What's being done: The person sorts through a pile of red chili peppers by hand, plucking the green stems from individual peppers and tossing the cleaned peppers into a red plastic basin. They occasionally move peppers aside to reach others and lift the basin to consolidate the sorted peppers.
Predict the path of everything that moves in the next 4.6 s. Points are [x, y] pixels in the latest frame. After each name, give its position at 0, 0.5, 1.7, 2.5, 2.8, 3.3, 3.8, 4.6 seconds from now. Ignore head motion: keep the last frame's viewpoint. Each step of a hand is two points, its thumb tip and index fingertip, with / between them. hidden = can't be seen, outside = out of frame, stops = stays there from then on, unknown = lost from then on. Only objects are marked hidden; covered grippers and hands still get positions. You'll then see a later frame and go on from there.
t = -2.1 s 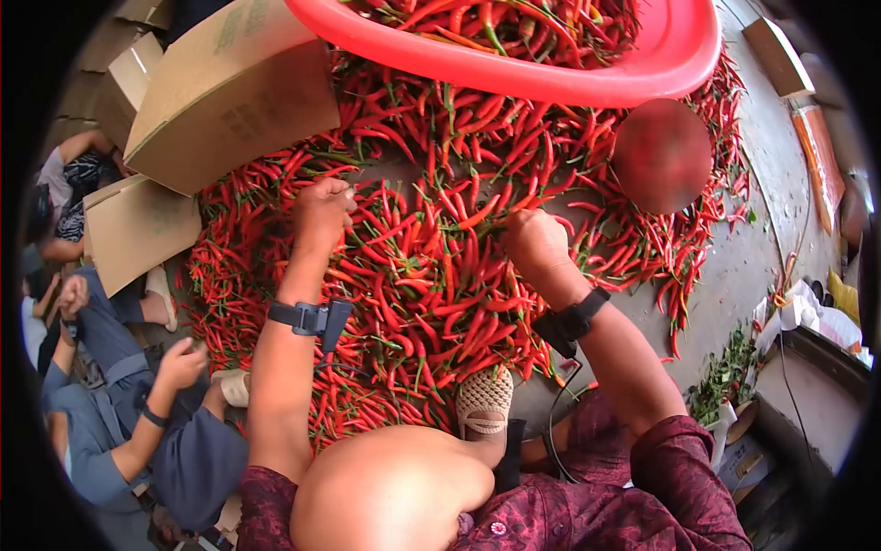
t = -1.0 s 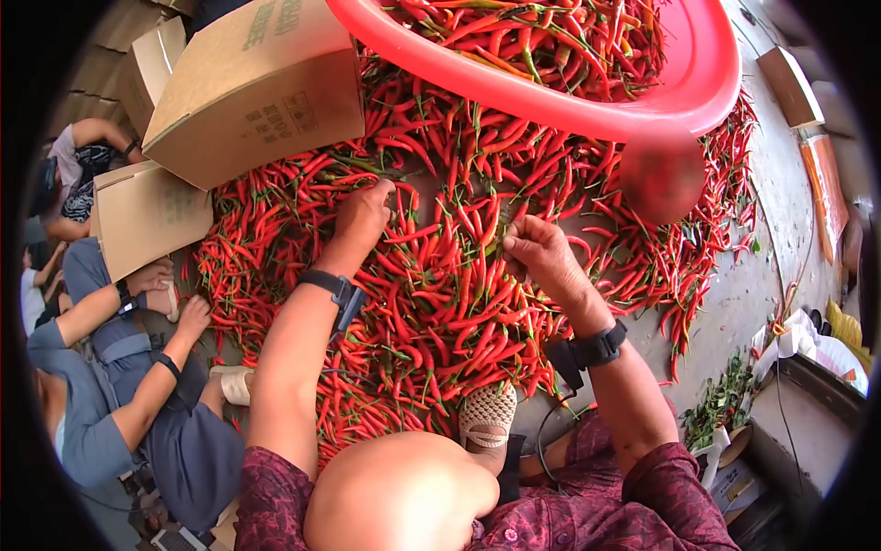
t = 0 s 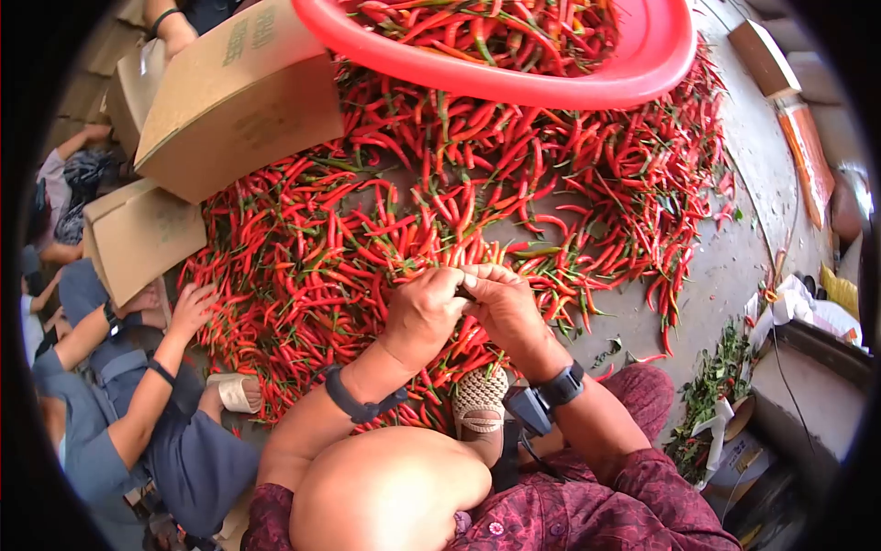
left hand: [457, 291]/[461, 276] [383, 237]/[365, 219] [282, 270]/[273, 240] [397, 352]/[391, 342] [342, 245]/[335, 243] [331, 235]/[331, 232] [457, 268]/[460, 265] [465, 267]/[463, 268]
right hand: [467, 276]/[459, 273] [721, 359]/[733, 344] [328, 431]/[295, 384] [541, 270]/[550, 253] [548, 263]/[556, 254] [532, 278]/[538, 278] [531, 293]/[541, 285] [604, 260]/[603, 254]

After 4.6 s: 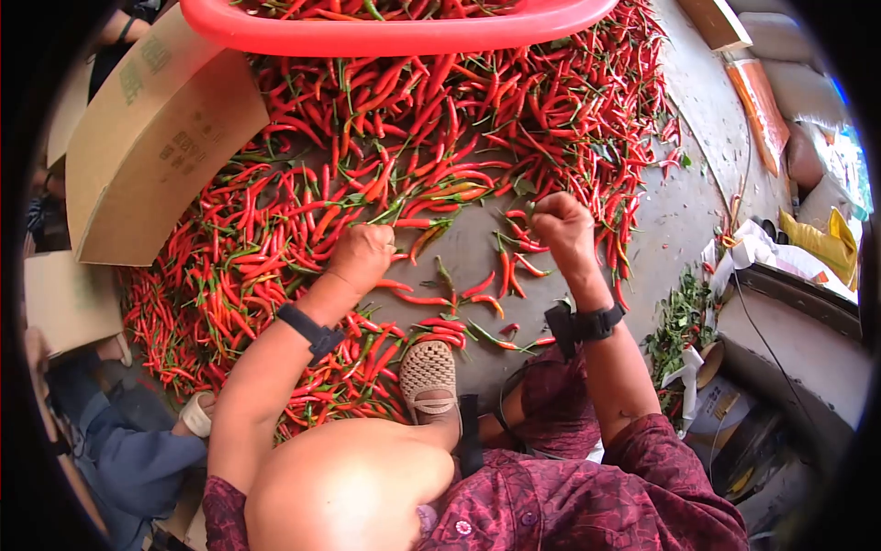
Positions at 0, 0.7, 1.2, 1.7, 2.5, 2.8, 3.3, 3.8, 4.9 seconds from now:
left hand: [388, 244]/[387, 245] [355, 203]/[347, 202] [384, 234]/[379, 236] [469, 272]/[467, 265] [475, 269]/[469, 261] [460, 266]/[460, 265] outside [384, 247]/[385, 231] [414, 206]/[420, 186]
right hand: [537, 218]/[535, 212] [530, 204]/[534, 200] [534, 212]/[537, 209] [562, 240]/[561, 231] [509, 253]/[503, 248] [538, 239]/[537, 237] [727, 279]/[721, 264] [545, 253]/[555, 253] [410, 205]/[408, 178]

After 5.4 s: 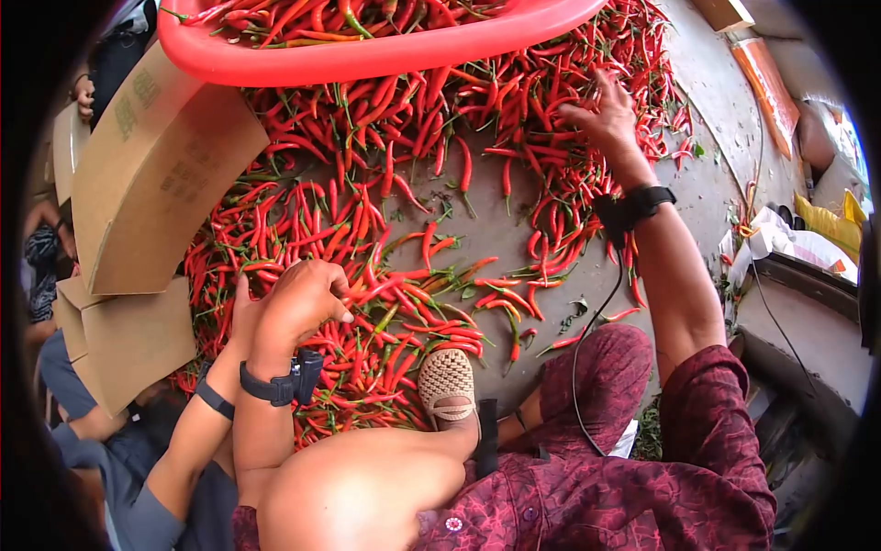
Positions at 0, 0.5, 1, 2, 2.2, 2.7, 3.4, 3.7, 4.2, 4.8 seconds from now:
bunch of green stems and leaves: hidden hidden hidden hidden hidden [561, 246] [598, 155] [638, 213] [595, 372] hidden
left hand: [340, 313]/[337, 291] [366, 255]/[358, 234] [386, 272]/[381, 246] [379, 273]/[375, 278] [385, 267]/[381, 268] [435, 287]/[439, 252] [413, 302]/[429, 282] [414, 308]/[431, 280] [532, 331]/[568, 273] [450, 247]/[453, 258]
right hand: [561, 110]/[598, 66] [483, 263]/[455, 238] [576, 275]/[570, 239] [545, 183]/[542, 177] [540, 252]/[548, 239] [571, 242]/[571, 238] [610, 155]/[604, 147] [648, 205]/[644, 199] [600, 357]/[587, 368] [705, 256]/[707, 250]

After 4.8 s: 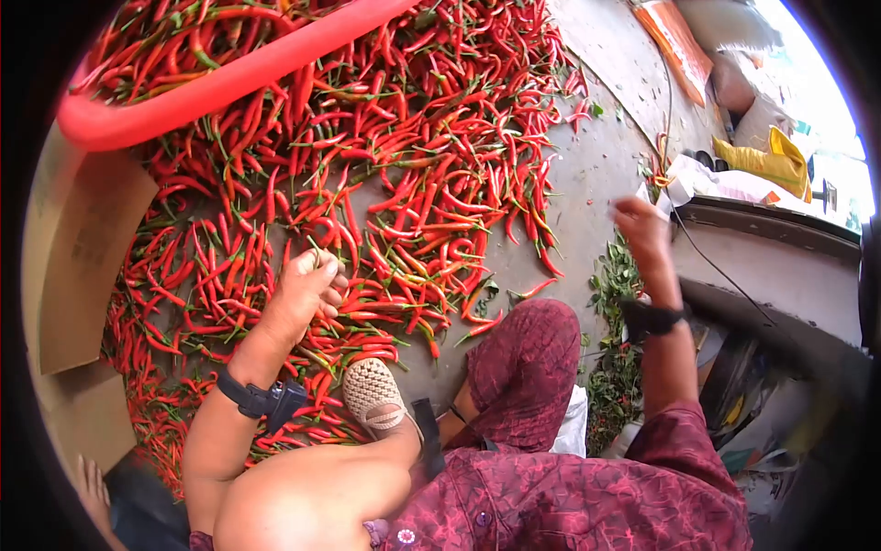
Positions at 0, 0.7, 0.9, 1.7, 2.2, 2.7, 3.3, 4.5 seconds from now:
left hand: [334, 259]/[341, 268] [323, 284]/[325, 289] [320, 287]/[322, 290] [321, 290]/[323, 290] [320, 289]/[322, 289] [322, 289]/[323, 288] [338, 319]/[324, 278] [278, 320]/[273, 308]
right hand: [613, 213]/[615, 207] [493, 133]/[500, 132] [480, 117]/[479, 125] [436, 127]/[442, 131] [457, 95]/[459, 101] [423, 162]/[421, 153] [392, 282]/[402, 257] [424, 345]/[428, 334]

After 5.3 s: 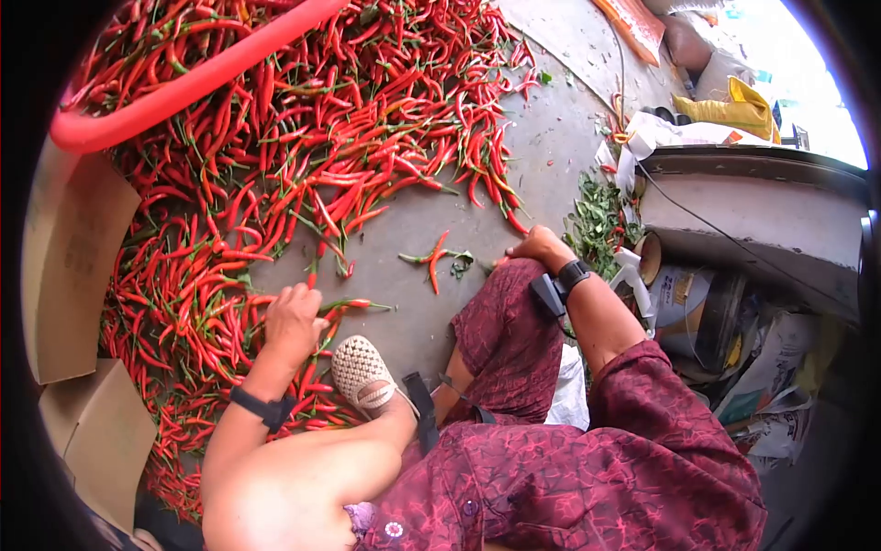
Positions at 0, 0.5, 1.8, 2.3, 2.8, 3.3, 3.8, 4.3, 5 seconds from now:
left hand: [322, 324]/[313, 308] [298, 326]/[286, 315] [279, 227]/[265, 195] [307, 193]/[298, 151] [251, 224]/[253, 200] [257, 236]/[246, 210] [257, 221]/[240, 196] [265, 230]/[260, 211] [232, 234]/[238, 229]
right hand: [508, 249]/[533, 246] [447, 249]/[456, 229] [490, 134]/[504, 146] [428, 107]/[431, 113] [366, 137]/[375, 123] [394, 109]/[390, 104] outside [391, 133]/[389, 119] [553, 300]/[549, 295]

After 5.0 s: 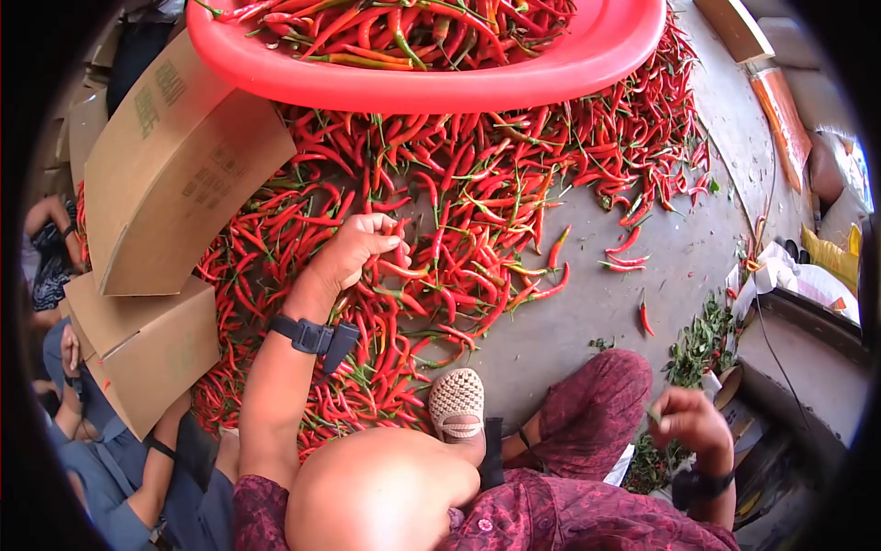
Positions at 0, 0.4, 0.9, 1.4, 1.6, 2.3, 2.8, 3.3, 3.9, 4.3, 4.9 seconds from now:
red chili pepper: [399, 248] [397, 270] [424, 269] [425, 276] [425, 281] [450, 300] [631, 111] hidden hidden hidden hidden
curved red chili pepper: hidden [431, 269] [463, 277] [454, 265] hidden hidden hidden hidden hidden hidden hidden
handful of red chili peppers: hidden hidden hidden hidden hidden hidden hidden [458, 249] [363, 303] hidden hidden
left hand: [397, 237]/[403, 233] [418, 243]/[420, 243] [442, 249]/[450, 250] [419, 252]/[433, 252] [418, 257]/[429, 257] [454, 289]/[444, 287] [416, 236]/[415, 223] [439, 261]/[432, 216] [364, 317]/[381, 279] [335, 279]/[329, 260] [338, 336]/[338, 338]
right hand: [657, 425]/[655, 418] [454, 290]/[467, 277] [463, 268]/[456, 267] [465, 280]/[463, 265] [452, 290]/[456, 278] [458, 318]/[456, 313] [623, 155]/[610, 144] [550, 195]/[554, 200] [400, 349]/[386, 308] [547, 283]/[557, 269] [509, 294]/[513, 284]

